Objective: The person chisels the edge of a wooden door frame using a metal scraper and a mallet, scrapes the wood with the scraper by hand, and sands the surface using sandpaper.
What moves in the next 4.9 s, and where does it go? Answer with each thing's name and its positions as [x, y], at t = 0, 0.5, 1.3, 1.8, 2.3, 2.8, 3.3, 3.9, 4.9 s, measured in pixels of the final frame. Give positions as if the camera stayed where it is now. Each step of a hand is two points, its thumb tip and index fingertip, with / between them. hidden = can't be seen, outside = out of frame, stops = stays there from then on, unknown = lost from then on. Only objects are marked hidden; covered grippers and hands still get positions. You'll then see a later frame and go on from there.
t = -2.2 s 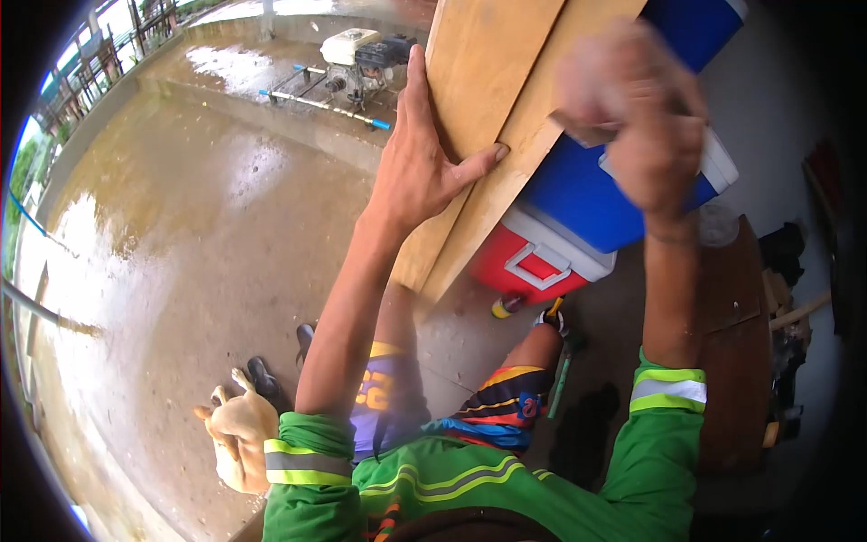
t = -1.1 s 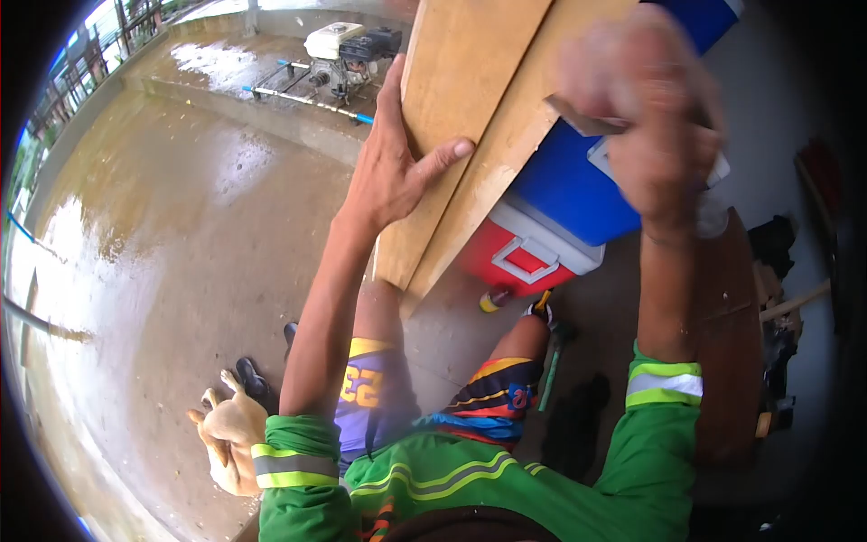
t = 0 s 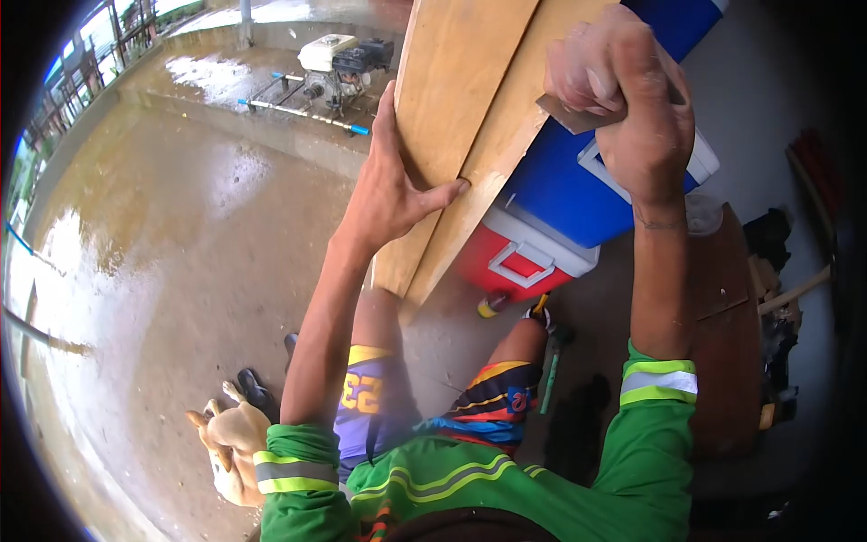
flat metal scraper blade: [569, 117] [604, 90] [568, 110] [572, 104] [594, 91] [650, 85] [626, 93] [646, 133] [567, 122]
right hand: [662, 38]/[612, 90] [712, 6]/[679, 55] [654, 17]/[636, 94] [676, 22]/[658, 98] [733, 7]/[704, 71] [731, 29]/[700, 81] [720, 43]/[676, 82] [748, 133]/[714, 171] [699, 115]/[649, 150]

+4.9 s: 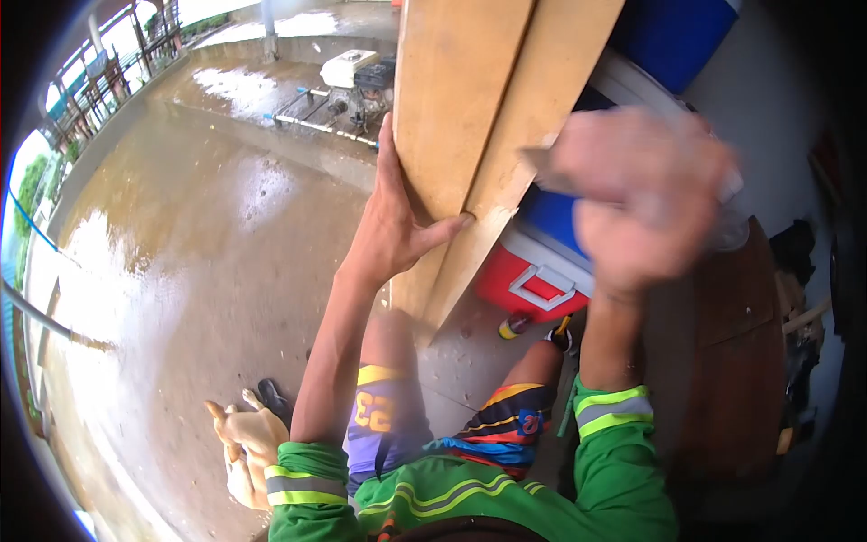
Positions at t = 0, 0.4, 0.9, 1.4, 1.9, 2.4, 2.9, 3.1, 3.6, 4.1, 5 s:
flat metal scraper blade: [553, 168] [568, 167] [577, 174] [621, 173] [592, 175] [538, 184] [555, 172] [580, 178] [548, 188] [544, 180] [533, 189]
right hand: [709, 152]/[650, 195] [744, 150]/[687, 197] [704, 129]/[653, 179] [766, 172]/[708, 212] [755, 156]/[700, 200] [679, 152]/[629, 191] [698, 164]/[639, 196] [720, 183]/[666, 226] [698, 202]/[647, 234] [700, 238]/[647, 237] [681, 178]/[628, 219]

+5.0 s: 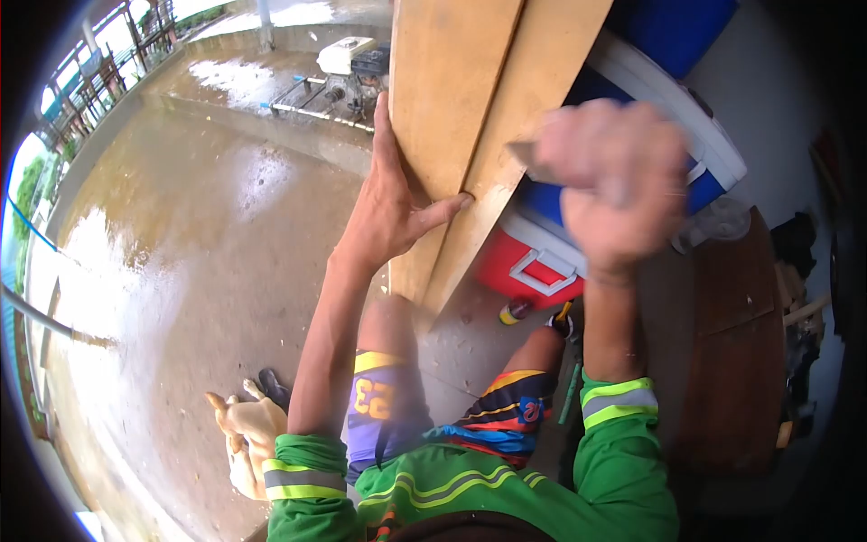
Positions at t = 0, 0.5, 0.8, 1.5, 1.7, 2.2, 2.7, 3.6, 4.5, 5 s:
flat metal scraper blade: [534, 160] [544, 164] [551, 165] [575, 166] [549, 178] [532, 170] [527, 177] [533, 180] [507, 190] [520, 187]
left hand: [468, 198]/[381, 91] [470, 205]/[382, 98] [471, 202]/[381, 96] [467, 203]/[377, 98] [469, 205]/[379, 97] [456, 224]/[378, 107] [450, 221]/[378, 108] [452, 223]/[381, 110] [450, 215]/[377, 103] unknown
right hand: [688, 149]/[634, 193] [695, 139]/[645, 182] [694, 154]/[641, 188] [704, 191]/[650, 212] [711, 200]/[658, 220] [674, 175]/[629, 210] [666, 158]/[628, 203] [683, 166]/[636, 215] [630, 173]/[603, 215] [624, 165]/[607, 211]

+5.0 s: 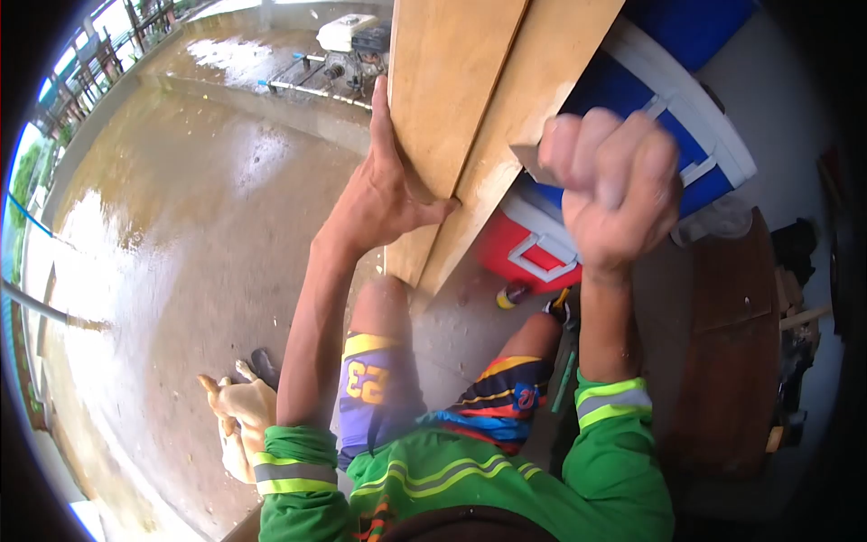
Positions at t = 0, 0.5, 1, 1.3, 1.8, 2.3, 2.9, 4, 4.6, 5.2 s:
flat metal scraper blade: [534, 163] [560, 158] [568, 162] [561, 168] [557, 160] [541, 167] [558, 164] hidden hidden hidden
right hand: [652, 146]/[628, 196] [704, 178]/[658, 207] [683, 181]/[651, 217] [682, 177]/[654, 215] [654, 170]/[630, 209] [674, 163]/[642, 204] [667, 173]/[629, 199] [558, 324]/[546, 338] [591, 282]/[583, 288] [588, 335]/[585, 332]

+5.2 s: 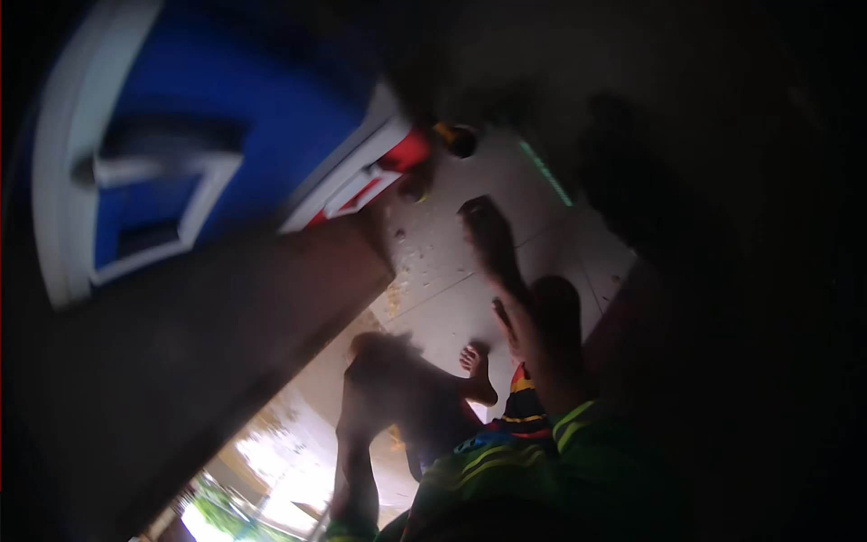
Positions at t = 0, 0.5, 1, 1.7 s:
left hand: [413, 372]/[418, 363] outside [407, 409]/[408, 413] [783, 338]/[768, 331]
right hand: [469, 216]/[461, 217] [642, 345]/[633, 332] [800, 293]/[791, 289] unknown

